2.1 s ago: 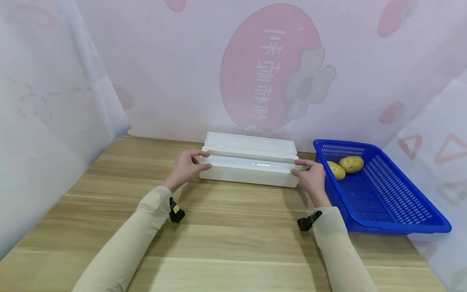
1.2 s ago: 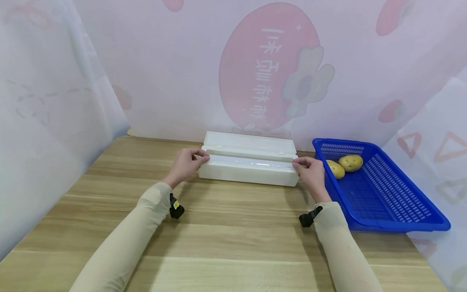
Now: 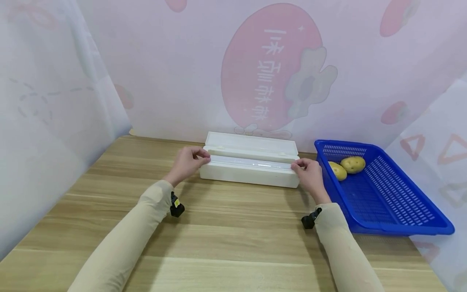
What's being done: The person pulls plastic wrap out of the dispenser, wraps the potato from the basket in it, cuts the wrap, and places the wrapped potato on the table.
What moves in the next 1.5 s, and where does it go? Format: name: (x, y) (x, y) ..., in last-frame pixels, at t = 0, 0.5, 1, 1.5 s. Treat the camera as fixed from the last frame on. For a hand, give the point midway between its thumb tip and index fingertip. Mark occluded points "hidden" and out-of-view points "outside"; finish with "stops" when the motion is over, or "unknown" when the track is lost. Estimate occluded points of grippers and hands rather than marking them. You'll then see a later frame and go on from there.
clear plastic wrap sheet: (251, 163) (252, 160) (251, 157) (251, 154)
left hand: (201, 159) (201, 154) (200, 148) (198, 142)
right hand: (283, 164) (284, 161) (287, 155) (290, 150)

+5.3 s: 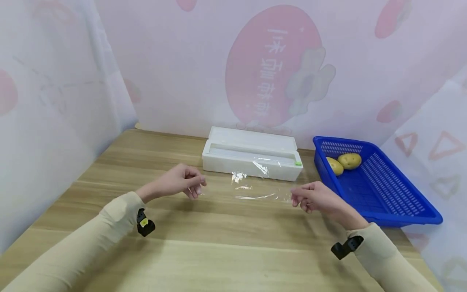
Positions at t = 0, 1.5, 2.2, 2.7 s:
clear plastic wrap sheet: (250, 178) (250, 193) stops
left hand: (197, 184) (205, 197) (205, 205) (204, 206)
right hand: (282, 195) (281, 219) (281, 219) (282, 216)

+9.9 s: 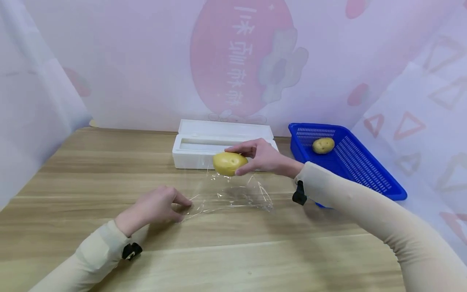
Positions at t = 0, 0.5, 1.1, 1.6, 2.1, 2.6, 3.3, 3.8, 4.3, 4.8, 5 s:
clear plastic wrap sheet: (228, 193) (228, 195) (228, 190) (227, 187) (225, 185) (225, 187) (227, 182) (226, 181) (227, 181) (232, 179) (232, 179)
yellow potato: (230, 164) (228, 178) (225, 191) (225, 194) stops
left hand: (179, 212) (179, 212) (178, 211) (178, 211) (179, 210) (176, 227) (173, 211) (173, 198) (183, 190) (214, 199) (213, 196)
right hand: (223, 162) (221, 177) (218, 189) (227, 187) (252, 198) (255, 210) (260, 214) (257, 208) (257, 203) (257, 202) (258, 200)

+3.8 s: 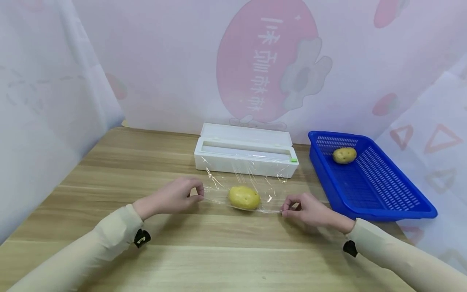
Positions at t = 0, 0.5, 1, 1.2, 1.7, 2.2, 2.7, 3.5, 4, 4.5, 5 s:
clear plastic wrap sheet: (244, 184) (245, 184) (250, 183) (250, 183) (248, 179) (246, 176) (247, 176) (249, 173) (248, 172) stops
yellow potato: (244, 198) (244, 198) (245, 198) (244, 198) (245, 195) (244, 190) (244, 185) (245, 179) (247, 177) (249, 173) (250, 173)
left hand: (193, 197) (203, 190) (232, 200) (231, 197) (232, 193) (232, 188) (229, 187) (234, 176) (235, 177) (237, 174) (239, 173)
right hand: (274, 213) (274, 208) (274, 206) (275, 204) (254, 193) (239, 190) (239, 183) (244, 174) (245, 182) (244, 176) (245, 175)

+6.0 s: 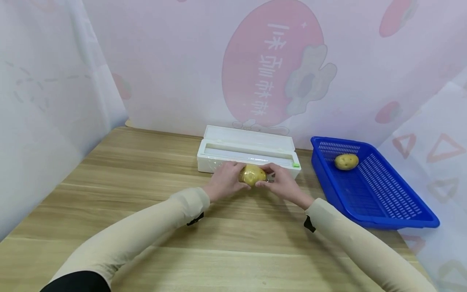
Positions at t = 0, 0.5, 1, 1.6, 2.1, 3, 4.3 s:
clear plastic wrap sheet: (252, 170) (253, 169) (251, 169) (251, 169) (250, 170) (251, 172) (261, 179)
right hand: (249, 176) (249, 176) (251, 180) (249, 176) (248, 176) (249, 179) (282, 162)

